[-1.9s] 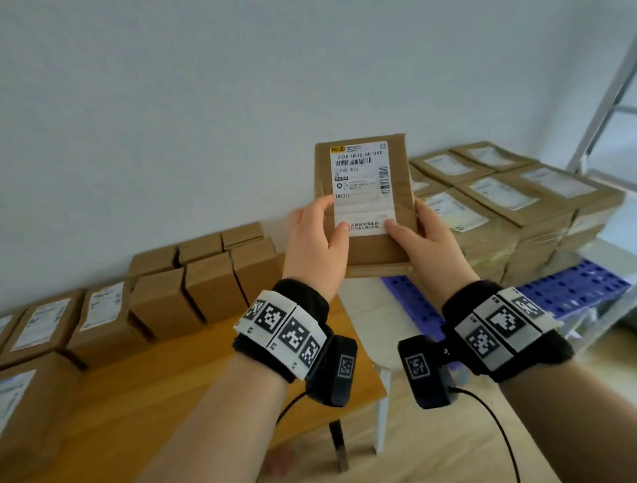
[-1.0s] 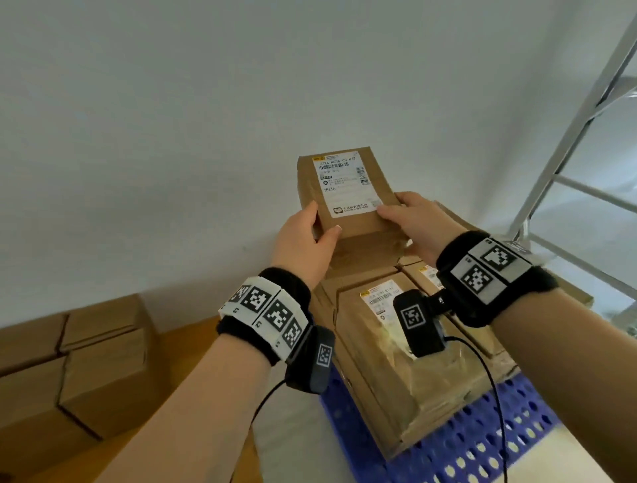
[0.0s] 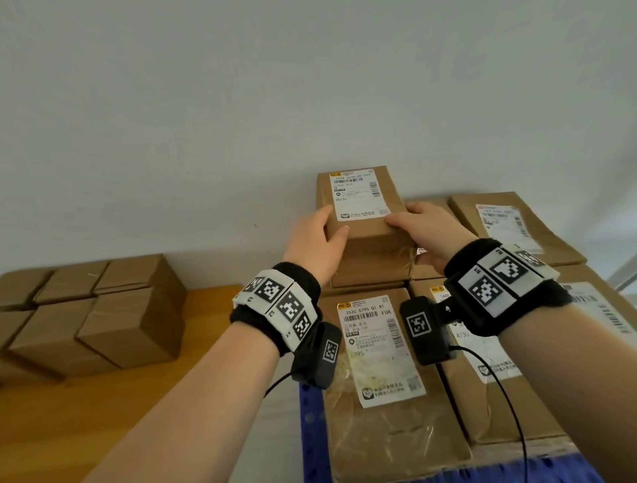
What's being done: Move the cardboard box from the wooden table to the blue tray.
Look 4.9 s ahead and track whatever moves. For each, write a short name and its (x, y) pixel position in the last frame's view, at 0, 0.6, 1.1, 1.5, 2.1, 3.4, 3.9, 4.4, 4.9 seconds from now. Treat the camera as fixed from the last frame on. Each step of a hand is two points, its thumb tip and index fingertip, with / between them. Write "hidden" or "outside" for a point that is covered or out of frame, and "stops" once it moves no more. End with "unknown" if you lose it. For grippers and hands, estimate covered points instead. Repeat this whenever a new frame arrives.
cardboard box with yellow-marked label: (364, 219) (363, 220) (362, 222) (352, 214) stops
left hand: (346, 222)/(334, 199) (353, 228)/(341, 210) (348, 226)/(338, 209) (306, 218)/(287, 194) outside outside outside outside outside
right hand: (382, 214)/(385, 212) (383, 214)/(387, 225) (383, 211)/(393, 216) (349, 200)/(366, 175) outside/(6, 312) outside outside outside outside

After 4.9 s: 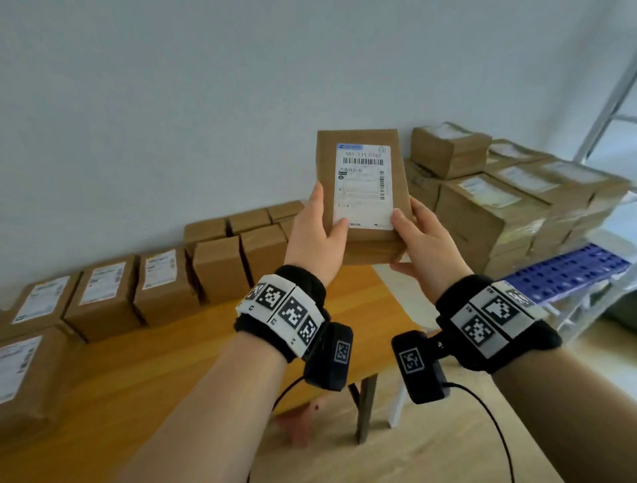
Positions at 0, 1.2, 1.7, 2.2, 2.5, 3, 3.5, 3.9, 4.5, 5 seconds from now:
cardboard box with blue-marked label: (362, 194) (537, 80) (509, 123) (497, 132) stops
left hand: (345, 215)/(318, 177) (527, 89)/(509, 81) (486, 131)/(474, 134) (480, 134)/(470, 139) (479, 135)/(470, 140) (480, 135)/(471, 140) (483, 134)/(472, 140) (488, 113)/(479, 110) (437, 147)/(433, 144) (269, 263)/(270, 252)
right hand: (393, 208)/(402, 193) (552, 82)/(547, 79) (523, 113)/(510, 121) (511, 125)/(501, 133) (510, 121)/(507, 119) (504, 124)/(501, 118) (506, 120)/(501, 118) (513, 104)/(504, 102) (460, 146)/(457, 139) (310, 240)/(308, 237)

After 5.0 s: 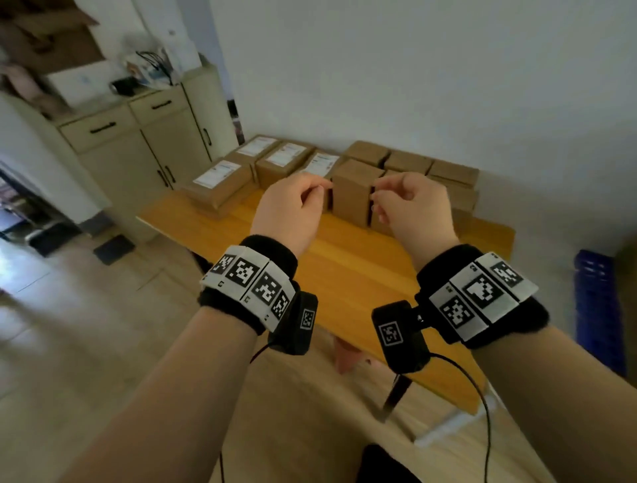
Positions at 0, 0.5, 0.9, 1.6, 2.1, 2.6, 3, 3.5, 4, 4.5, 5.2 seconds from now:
cardboard box with red-marked label: (217, 184) (217, 184) (217, 184) (219, 181) (254, 164) (441, 160) outside outside outside outside outside
left hand: (318, 182)/(333, 177) (225, 152)/(237, 152) (203, 154)/(206, 149) (203, 173)/(207, 173) (233, 153)/(240, 147) (410, 143)/(421, 119) outside outside outside outside outside
right hand: (380, 190)/(373, 184) (271, 160)/(264, 154) (235, 161)/(237, 160) (215, 178)/(234, 181) (253, 162)/(281, 160) (454, 167)/(507, 162) outside unknown

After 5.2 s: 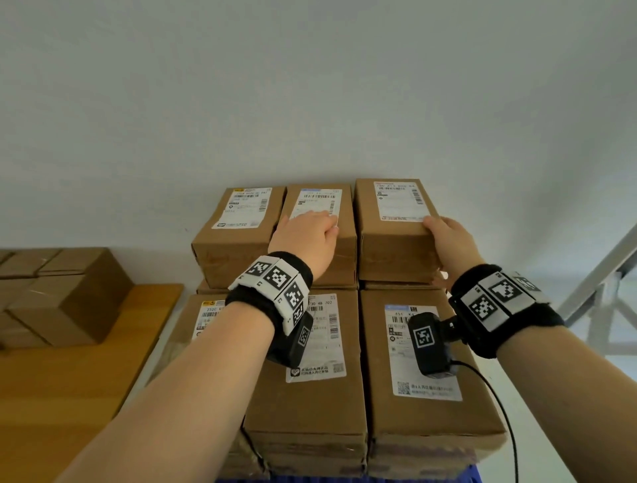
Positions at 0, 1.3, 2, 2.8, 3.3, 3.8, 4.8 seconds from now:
left hand: (335, 223)/(337, 221) (332, 222)/(331, 232) (344, 220)/(345, 209) outside outside outside outside
right hand: (426, 219)/(427, 217) (412, 217)/(427, 202) (397, 219)/(392, 209) (46, 346)/(54, 321) outside outside outside

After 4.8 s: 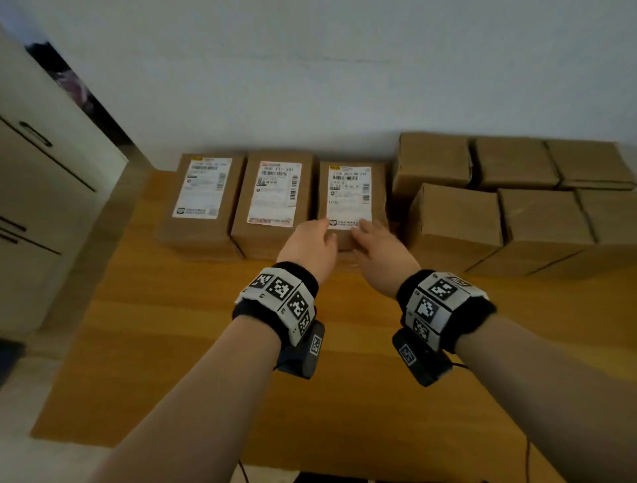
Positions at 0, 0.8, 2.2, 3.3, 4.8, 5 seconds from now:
cardboard box with yellow-marked label: (352, 204) (371, 311) hidden outside outside hidden
left hand: (334, 228)/(330, 216) (365, 343)/(333, 328) unknown
right hand: (356, 245)/(349, 230) (401, 364)/(378, 334) unknown

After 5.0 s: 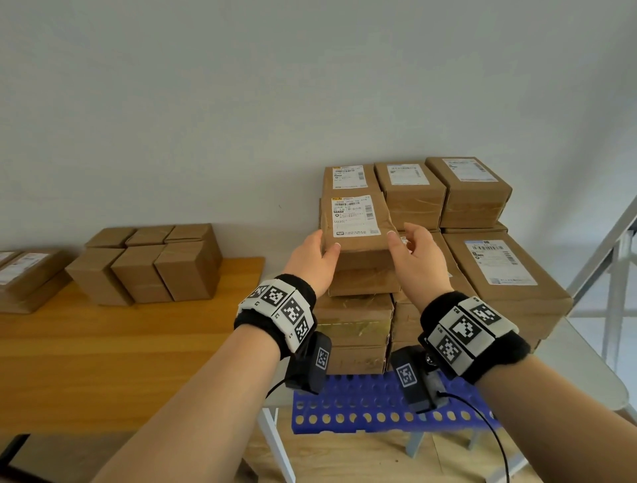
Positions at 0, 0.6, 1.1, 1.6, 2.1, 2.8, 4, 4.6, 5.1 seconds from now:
cardboard box with red-marked label: (30, 279) (30, 279) (30, 279) (30, 279) (30, 279) (31, 278) (98, 340) (106, 330) (53, 259)
left hand: (338, 240)/(329, 227) (257, 256)/(252, 243) outside outside outside outside (39, 361)/(44, 337) (46, 353)/(61, 329) outside
right hand: (392, 229)/(405, 219) (297, 247)/(296, 235) (34, 300)/(24, 295) outside outside outside/(26, 274) (71, 359)/(103, 333) (87, 340)/(123, 336) (23, 280)/(65, 266)

